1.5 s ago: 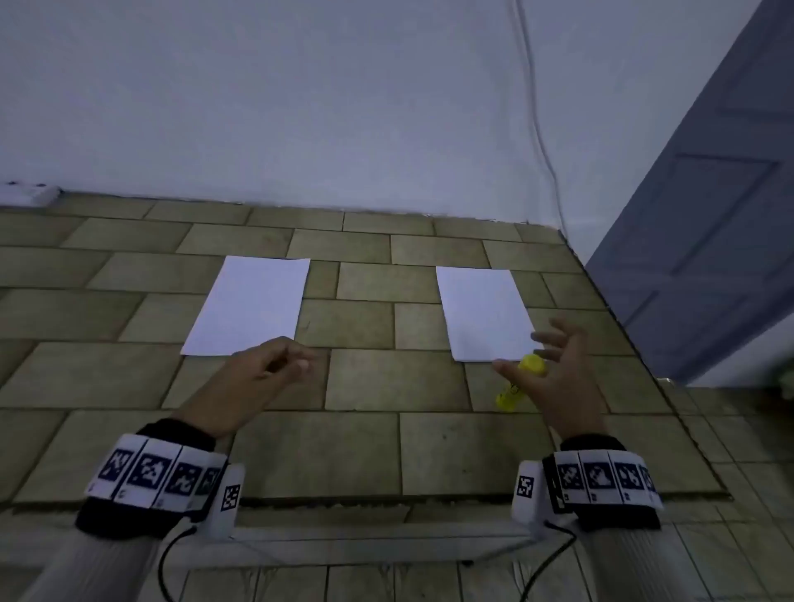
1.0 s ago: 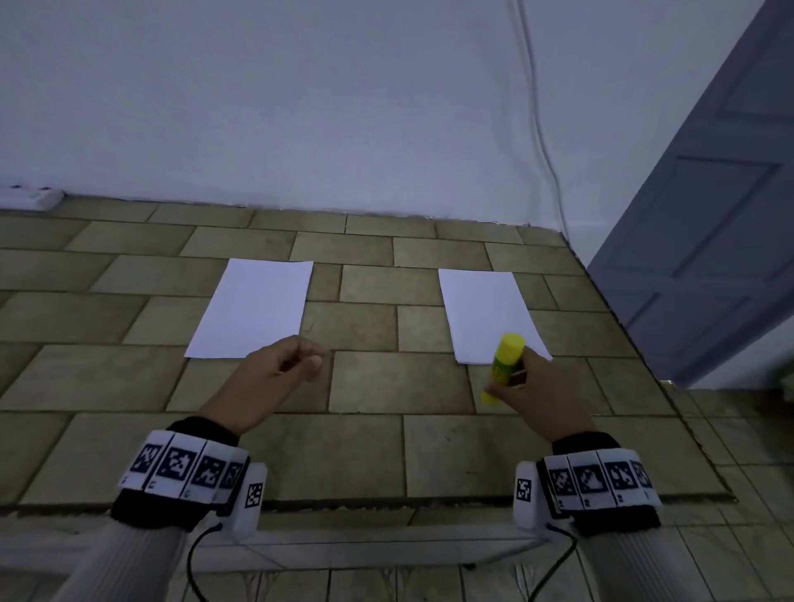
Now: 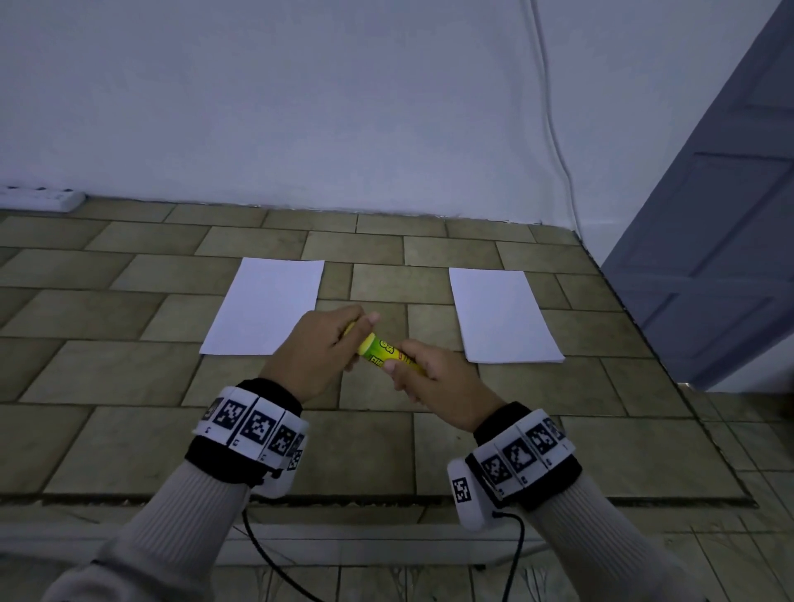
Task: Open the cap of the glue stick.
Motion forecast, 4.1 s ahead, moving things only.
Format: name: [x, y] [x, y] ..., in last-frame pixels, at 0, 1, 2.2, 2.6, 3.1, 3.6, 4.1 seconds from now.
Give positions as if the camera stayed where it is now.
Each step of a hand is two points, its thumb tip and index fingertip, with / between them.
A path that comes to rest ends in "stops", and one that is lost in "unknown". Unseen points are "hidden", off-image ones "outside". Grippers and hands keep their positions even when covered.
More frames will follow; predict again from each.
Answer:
yellow glue stick cap: [355, 333] [356, 346] [343, 346] [341, 339] [348, 324] [344, 330] [337, 329]
left hand: [376, 312]/[358, 347] [372, 320]/[346, 356] [370, 321]/[341, 359] [366, 325]/[347, 352] [366, 316]/[358, 329] [367, 316]/[351, 341] [359, 311]/[341, 343]
right hand: [385, 360]/[387, 371] [378, 363]/[383, 360] [369, 371]/[370, 353] [377, 363]/[366, 361] [385, 349]/[374, 365] [380, 356]/[377, 364] [366, 358]/[371, 346]

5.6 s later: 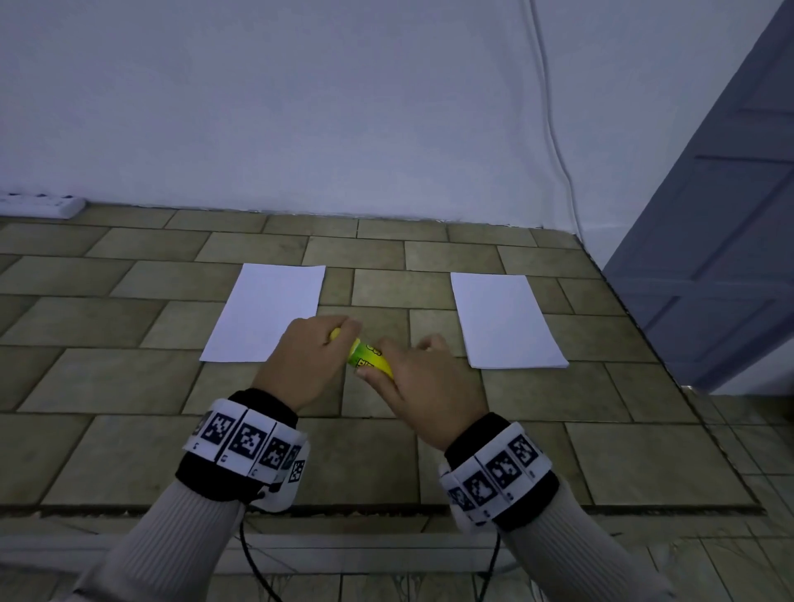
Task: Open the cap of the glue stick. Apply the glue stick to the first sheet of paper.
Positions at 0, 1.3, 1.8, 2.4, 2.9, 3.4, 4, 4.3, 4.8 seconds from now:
yellow glue stick: [373, 360] [417, 370] [402, 352] [379, 345] [376, 341] [384, 346] stops
yellow glue stick cap: [337, 335] [231, 409] [223, 417] stops
left hand: [357, 317]/[340, 354] [251, 415]/[231, 394] [394, 344]/[384, 340] [363, 344]/[362, 336] [362, 339]/[360, 327] [369, 340]/[370, 334] stops
right hand: [360, 363]/[382, 364] [412, 377]/[415, 387] [390, 380]/[395, 348] [408, 373]/[408, 364] [403, 368]/[414, 348] [423, 344]/[405, 369] [420, 347]/[401, 379] [400, 374]/[409, 350] [420, 344]/[407, 364]

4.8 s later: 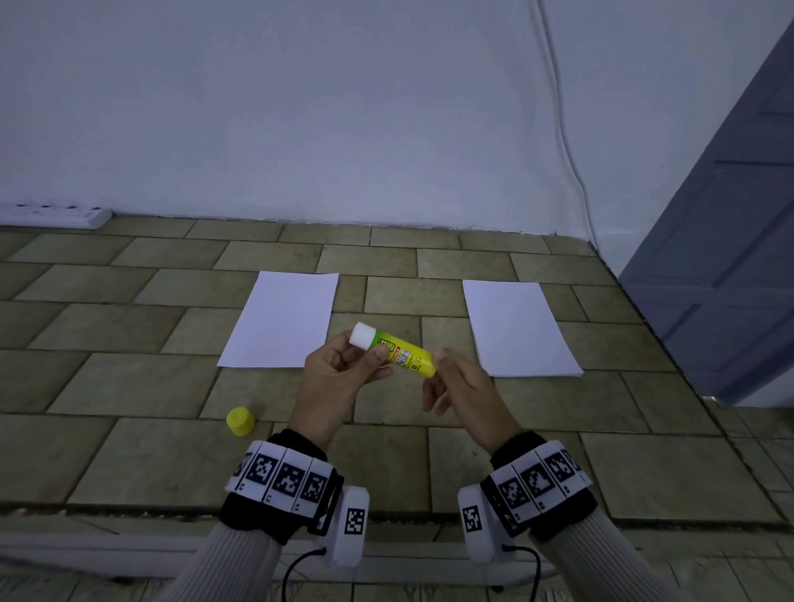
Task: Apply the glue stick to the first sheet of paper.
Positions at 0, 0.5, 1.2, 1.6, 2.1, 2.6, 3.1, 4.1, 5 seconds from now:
yellow glue stick: [395, 350] [395, 353] [392, 352] [391, 352] [428, 360] [453, 369] [474, 361] [461, 377] [405, 372]
white sheet of paper: [282, 319] [282, 319] [282, 319] [282, 319] [282, 319] [282, 319] [295, 311] [414, 427] [411, 440]
left hand: [379, 348]/[380, 338] [380, 351]/[382, 339] [377, 347]/[379, 340] [376, 347]/[380, 340] [426, 344]/[413, 349] [315, 359]/[281, 344] [320, 327]/[298, 311] [356, 427]/[341, 391] [382, 446]/[351, 410]
right hand: [431, 351]/[419, 371] [437, 350]/[422, 392] [431, 353]/[421, 379] [424, 359]/[418, 368] [414, 372]/[421, 357] [441, 382]/[444, 369] [464, 377]/[466, 366] [453, 390]/[455, 365] [390, 387]/[406, 371]

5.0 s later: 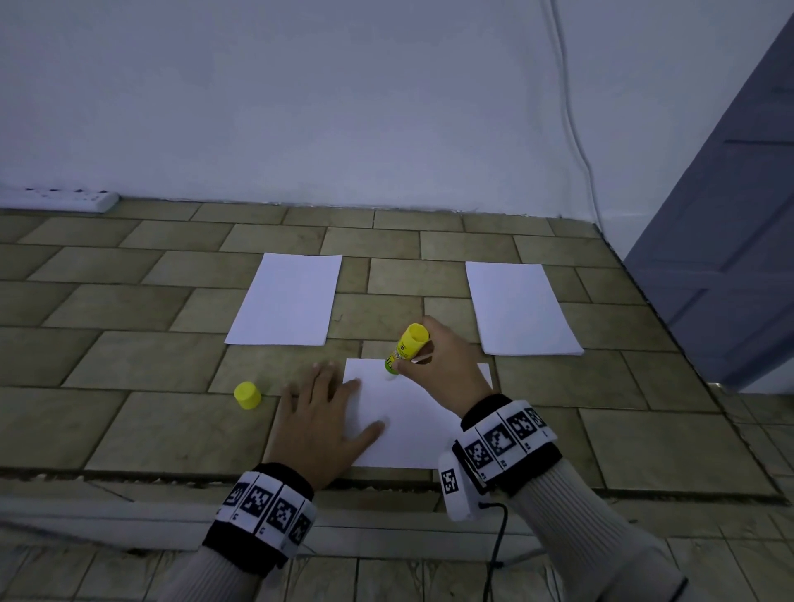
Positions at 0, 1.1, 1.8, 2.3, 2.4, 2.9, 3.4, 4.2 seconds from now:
yellow glue stick: [407, 349] [386, 339] [453, 345] [354, 375] [363, 375] [491, 372] [374, 406] [414, 408]
left hand: [384, 419]/[355, 387] [376, 420]/[351, 380] [379, 421]/[349, 381] [377, 423]/[344, 378] [378, 420]/[345, 381] [379, 423]/[347, 377] [388, 446]/[347, 376] [386, 456]/[344, 371]
right hand: [392, 363]/[408, 348] [378, 353]/[386, 334] [438, 362]/[453, 355] [348, 388]/[356, 364] [356, 389]/[363, 362] [478, 383]/[490, 380] [364, 421]/[376, 409] [403, 427]/[410, 411]

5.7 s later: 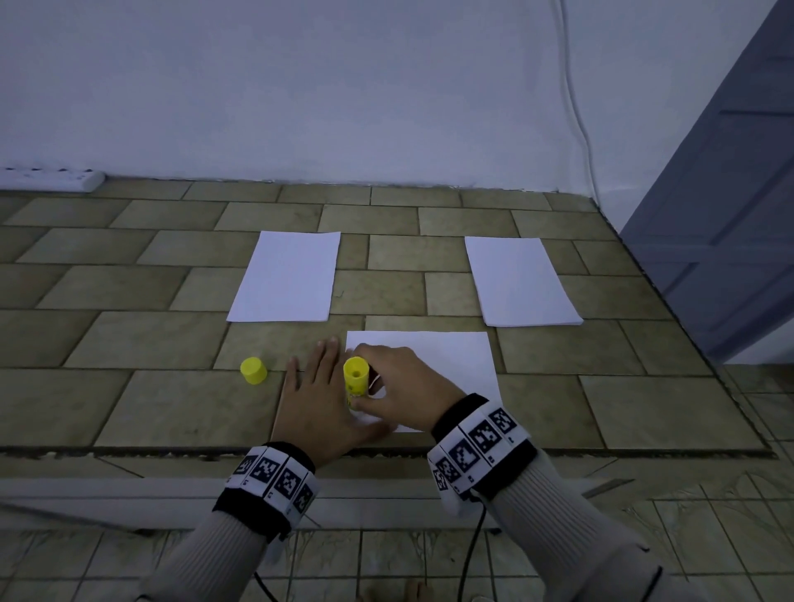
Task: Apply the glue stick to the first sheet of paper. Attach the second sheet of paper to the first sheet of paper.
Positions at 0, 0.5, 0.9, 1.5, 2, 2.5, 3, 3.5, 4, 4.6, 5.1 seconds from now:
yellow glue stick: [356, 379] [368, 312] [417, 374] [418, 334] [458, 351] [515, 389] [492, 322] [506, 333] [584, 325] [598, 325] [598, 325]
left hand: [393, 416]/[353, 349] [393, 421]/[347, 346] [393, 418]/[347, 349] [391, 417]/[345, 344] [392, 418]/[347, 346] [393, 418]/[347, 346] [393, 417]/[347, 346] [392, 418]/[347, 345] [391, 413]/[345, 351] [387, 404]/[341, 351] [383, 398]/[339, 346]
right hand: [353, 399]/[351, 370] [368, 332]/[375, 313] [411, 394]/[417, 379] [415, 350]/[423, 340] [449, 368]/[459, 358] [499, 408]/[500, 393] [480, 340]/[490, 330] [494, 335]/[510, 318] [568, 334]/[590, 319] [531, 365]/[546, 381] [493, 313]/[518, 302]

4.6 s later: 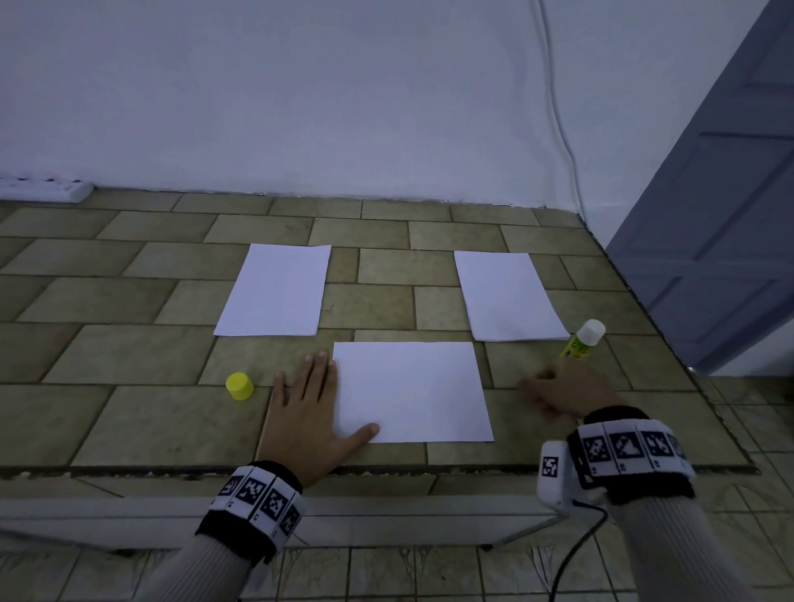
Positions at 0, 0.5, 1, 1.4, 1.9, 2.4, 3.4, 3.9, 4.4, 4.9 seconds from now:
white sheet of paper: [507, 295] [507, 295] [497, 286] [395, 332] [410, 358] [410, 388] stops
left hand: [375, 421]/[330, 366] [371, 414]/[328, 361] [364, 408]/[324, 353] [293, 313]/[317, 314] [343, 373]/[356, 354] [345, 390]/[347, 370] [344, 392]/[345, 373] [345, 394]/[345, 375] [343, 398]/[344, 377] [371, 381]/[352, 346]
right hand: [519, 381]/[534, 396] [482, 328]/[507, 317] [486, 306]/[502, 295] [450, 367]/[446, 332] [485, 377]/[470, 350] [472, 399]/[466, 380] [475, 409]/[469, 385] [476, 409]/[470, 385] [474, 411]/[469, 386] [472, 401]/[465, 379]

